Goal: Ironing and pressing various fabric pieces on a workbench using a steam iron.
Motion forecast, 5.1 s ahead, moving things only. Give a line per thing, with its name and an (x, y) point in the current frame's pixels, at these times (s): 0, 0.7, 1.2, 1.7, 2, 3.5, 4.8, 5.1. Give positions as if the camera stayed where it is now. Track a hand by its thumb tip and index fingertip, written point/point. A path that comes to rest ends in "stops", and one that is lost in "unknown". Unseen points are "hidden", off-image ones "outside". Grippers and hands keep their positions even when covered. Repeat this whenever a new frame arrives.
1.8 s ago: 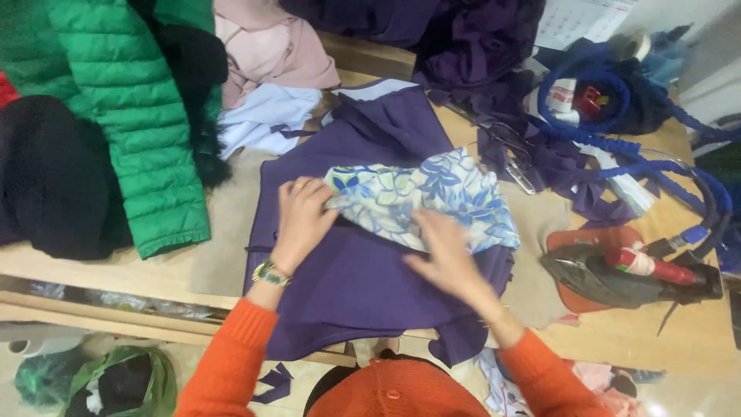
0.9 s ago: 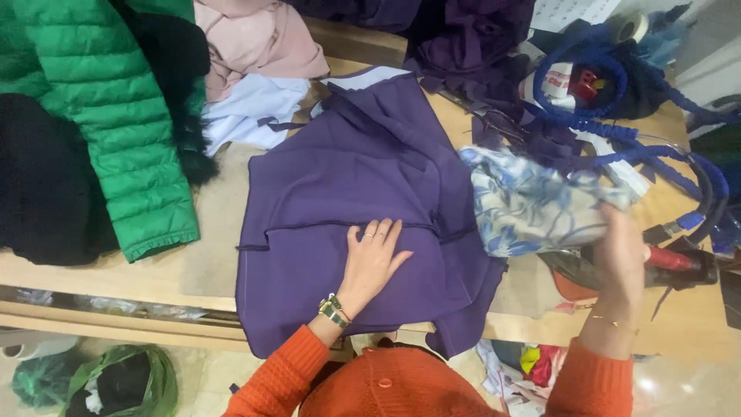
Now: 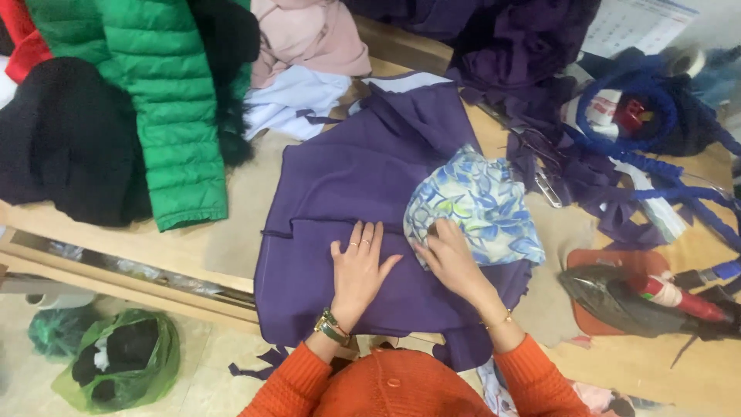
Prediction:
blue floral pressing cloth: (475, 211) (451, 213) (455, 211) (441, 173) (400, 205) (381, 208) stops
left hand: (401, 256)/(381, 226) (344, 246)/(325, 221) (398, 239)/(398, 235) (379, 165)/(383, 147) (294, 226)/(306, 213) (442, 270)/(430, 236) (442, 273)/(420, 231) (443, 273)/(421, 231)
right hand: (415, 249)/(432, 257) (362, 242)/(350, 225) (455, 259)/(456, 258) (509, 208)/(505, 195) (501, 257)/(491, 243) (447, 261)/(452, 249) unknown

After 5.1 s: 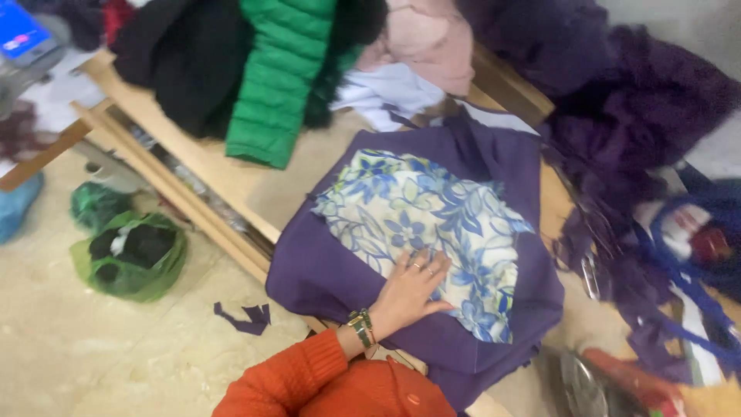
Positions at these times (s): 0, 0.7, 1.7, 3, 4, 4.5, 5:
blue floral pressing cloth: (428, 226) (428, 226) (434, 210) (414, 212) stops
purple garment with seams: (417, 249) (417, 249) (417, 249) (405, 237) (398, 232) (408, 238) (436, 249)
steam iron with red handle: hidden (494, 304) (495, 301) (458, 269) (461, 280) (406, 240) (470, 350)
left hand: (454, 309)/(450, 261) (414, 268)/(401, 228) (425, 288)/(425, 285) (322, 195)/(332, 202) (304, 198)/(307, 192) (306, 204)/(308, 198) (336, 209)/(328, 197)

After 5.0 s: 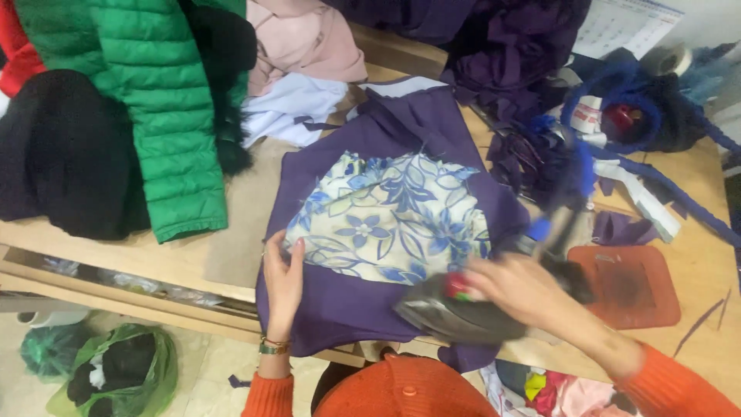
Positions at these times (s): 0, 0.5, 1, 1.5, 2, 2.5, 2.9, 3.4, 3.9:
blue floral pressing cloth: (391, 220) (429, 214) (330, 108) (324, 109) stops
purple garment with seams: (394, 226) (394, 226) (394, 226) (388, 234) (360, 229) (365, 226) (377, 230) (390, 222) (384, 225)
steam iron with red handle: (477, 307) (641, 314) (647, 304) (640, 309) stops
left hand: (297, 242)/(284, 233) (345, 160)/(334, 173) (350, 153)/(334, 136) (302, 244)/(295, 252) (235, 219)/(235, 232) (246, 240)/(231, 233) (358, 231)/(359, 211) (392, 224)/(385, 199) (377, 314)/(390, 316)
right hand: (467, 284)/(470, 278) (661, 278)/(661, 302) (656, 280)/(660, 268) (431, 335)/(431, 306) (409, 318)/(395, 313) (399, 297)/(401, 281) (455, 236)/(458, 243) (473, 233)/(476, 222) (456, 285)/(464, 261)

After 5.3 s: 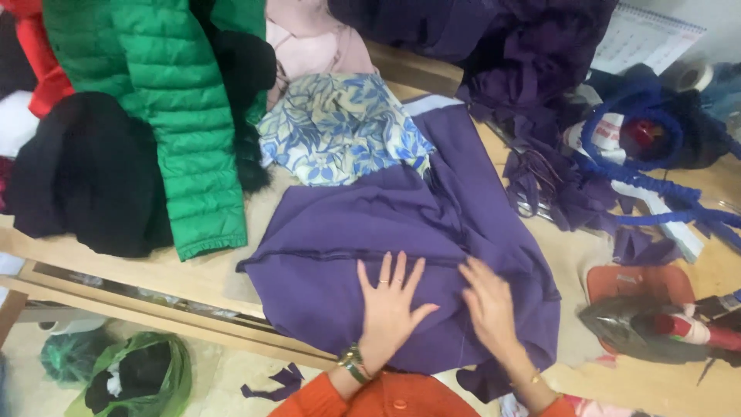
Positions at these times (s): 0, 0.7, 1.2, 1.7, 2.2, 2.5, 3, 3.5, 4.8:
blue floral pressing cloth: (342, 127) (335, 128) (334, 130) (346, 135) (463, 134) (446, 177) (416, 221) stops
steam iron with red handle: (660, 332) (660, 332) (660, 332) (660, 332) (660, 332) (660, 332) (660, 332) (660, 332) (530, 294)
left hand: (438, 304)/(417, 259) (447, 299)/(435, 265) (431, 291)/(423, 266) (403, 189)/(378, 161) (366, 128)/(375, 105) (356, 225)/(368, 211) (442, 304)/(433, 269) (454, 296)/(436, 261) (449, 299)/(430, 266)
right hand: (463, 285)/(461, 261) (377, 144)/(378, 150) (392, 151)/(391, 153) (430, 131)/(427, 131) (588, 143)/(571, 125) (599, 259)/(578, 232) (471, 288)/(470, 266) (447, 292)/(446, 265) (516, 284)/(533, 264)

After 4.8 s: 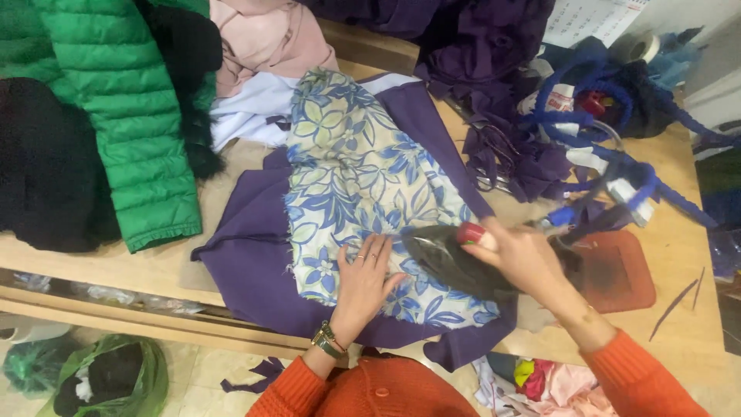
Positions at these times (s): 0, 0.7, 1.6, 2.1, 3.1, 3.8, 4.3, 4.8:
blue floral pressing cloth: (373, 197) (373, 197) (373, 197) (373, 197) (383, 199) (376, 96) stops
purple garment with seams: (353, 232) (353, 232) (353, 232) (353, 232) (353, 232) (353, 232) (376, 239) (401, 228)
steam iron with red handle: (480, 261) (430, 253) (427, 251) (589, 288) (607, 279) stops
left hand: (406, 273)/(387, 241) (331, 255)/(310, 236) (322, 261)/(307, 242) (414, 285)/(405, 239) (356, 298)/(355, 301) (332, 314)/(331, 297) (396, 321)/(401, 328) (299, 229)/(297, 220)
right hand: (469, 253)/(485, 233) (408, 239)/(431, 223) (408, 238)/(429, 220) (596, 251)/(585, 246) (376, 314)/(366, 273) (445, 221)/(455, 204) (443, 255)/(445, 261) (472, 248)/(491, 232)

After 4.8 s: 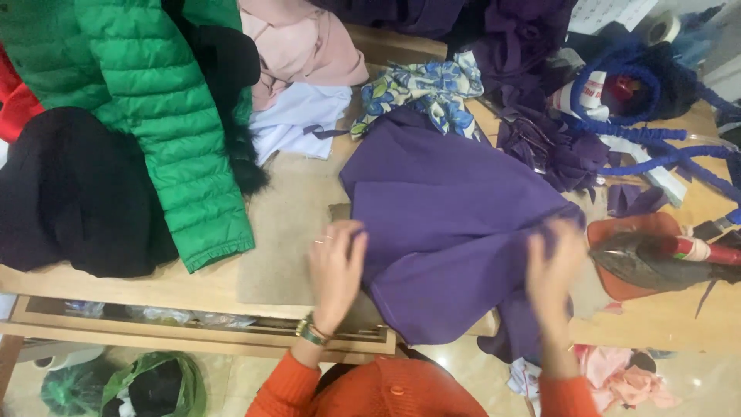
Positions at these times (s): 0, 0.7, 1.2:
left hand: (370, 236)/(364, 226) (341, 179)/(333, 174) (388, 278)/(361, 237)
right hand: (532, 240)/(551, 223) (435, 309)/(445, 292) (468, 296)/(472, 294)

